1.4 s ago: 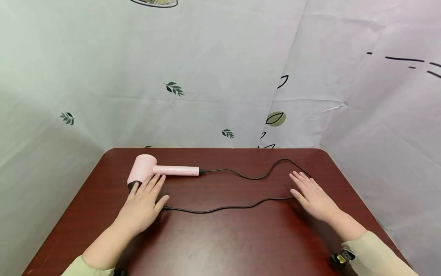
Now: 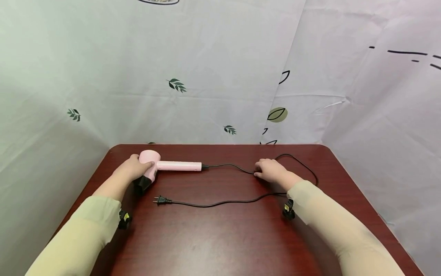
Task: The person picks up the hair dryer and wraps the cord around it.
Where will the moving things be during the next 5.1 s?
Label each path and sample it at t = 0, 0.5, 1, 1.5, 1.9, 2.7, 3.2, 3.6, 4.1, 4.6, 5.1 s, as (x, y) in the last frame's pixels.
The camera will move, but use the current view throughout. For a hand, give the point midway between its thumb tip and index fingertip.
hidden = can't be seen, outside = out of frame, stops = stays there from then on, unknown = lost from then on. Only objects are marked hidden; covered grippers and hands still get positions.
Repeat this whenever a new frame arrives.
pink hair dryer with black cord: (154, 163) (154, 162) (151, 161) (146, 158) (146, 158) (158, 165) (164, 168) (171, 172) (183, 178) (189, 183) (194, 191)
left hand: (138, 160) (140, 162) (136, 161) (131, 156) (130, 156) (142, 162) (149, 163) (157, 166) (172, 173) (178, 178) (185, 184)
right hand: (254, 175) (255, 175) (256, 169) (256, 158) (254, 163) (234, 171) (231, 163) (231, 164) (223, 175) (219, 182) (218, 189)

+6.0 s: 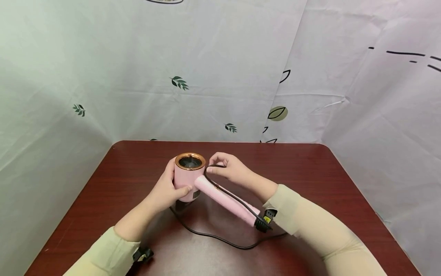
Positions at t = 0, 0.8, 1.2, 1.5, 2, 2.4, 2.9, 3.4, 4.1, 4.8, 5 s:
pink hair dryer with black cord: (195, 179) (193, 165) (192, 162) (190, 159) (189, 160) (188, 160) (188, 166) (190, 170) (192, 175) (190, 178) (191, 181)
left hand: (184, 173) (181, 164) (180, 160) (179, 158) (174, 156) (173, 157) (177, 160) (179, 165) (180, 168) (180, 172) (180, 173)
right hand: (204, 170) (202, 162) (208, 165) (202, 166) (195, 170) (197, 173) (198, 173) (197, 174) (213, 162) (210, 164) (212, 166)

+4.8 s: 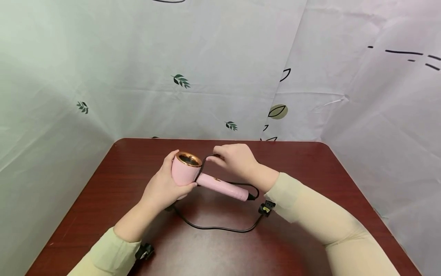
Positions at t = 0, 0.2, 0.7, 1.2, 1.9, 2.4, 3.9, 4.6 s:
pink hair dryer with black cord: (192, 175) (192, 177) (191, 180) (188, 171) (182, 158) (187, 160) (192, 176) (191, 180)
left hand: (182, 168) (182, 170) (182, 172) (180, 163) (170, 153) (174, 154) (183, 167) (183, 171)
right hand: (212, 161) (213, 162) (209, 164) (207, 163) (199, 171) (199, 173) (211, 160) (211, 160)

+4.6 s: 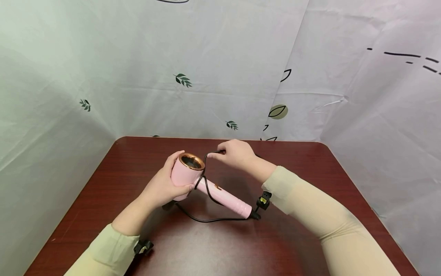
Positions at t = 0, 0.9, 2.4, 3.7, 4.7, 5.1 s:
pink hair dryer with black cord: (192, 178) (192, 179) (185, 155) (182, 154) (191, 165) (193, 170)
left hand: (184, 169) (183, 170) (171, 149) (167, 148) (178, 158) (183, 162)

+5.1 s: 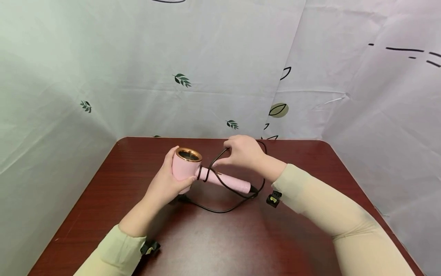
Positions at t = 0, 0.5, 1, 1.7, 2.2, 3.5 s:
pink hair dryer with black cord: (192, 169) (190, 172) (188, 173) (184, 167) (180, 161) (179, 161)
left hand: (182, 162) (181, 165) (178, 165) (171, 161) (165, 155) (166, 157)
right hand: (220, 163) (215, 163) (212, 152) (206, 159) unknown

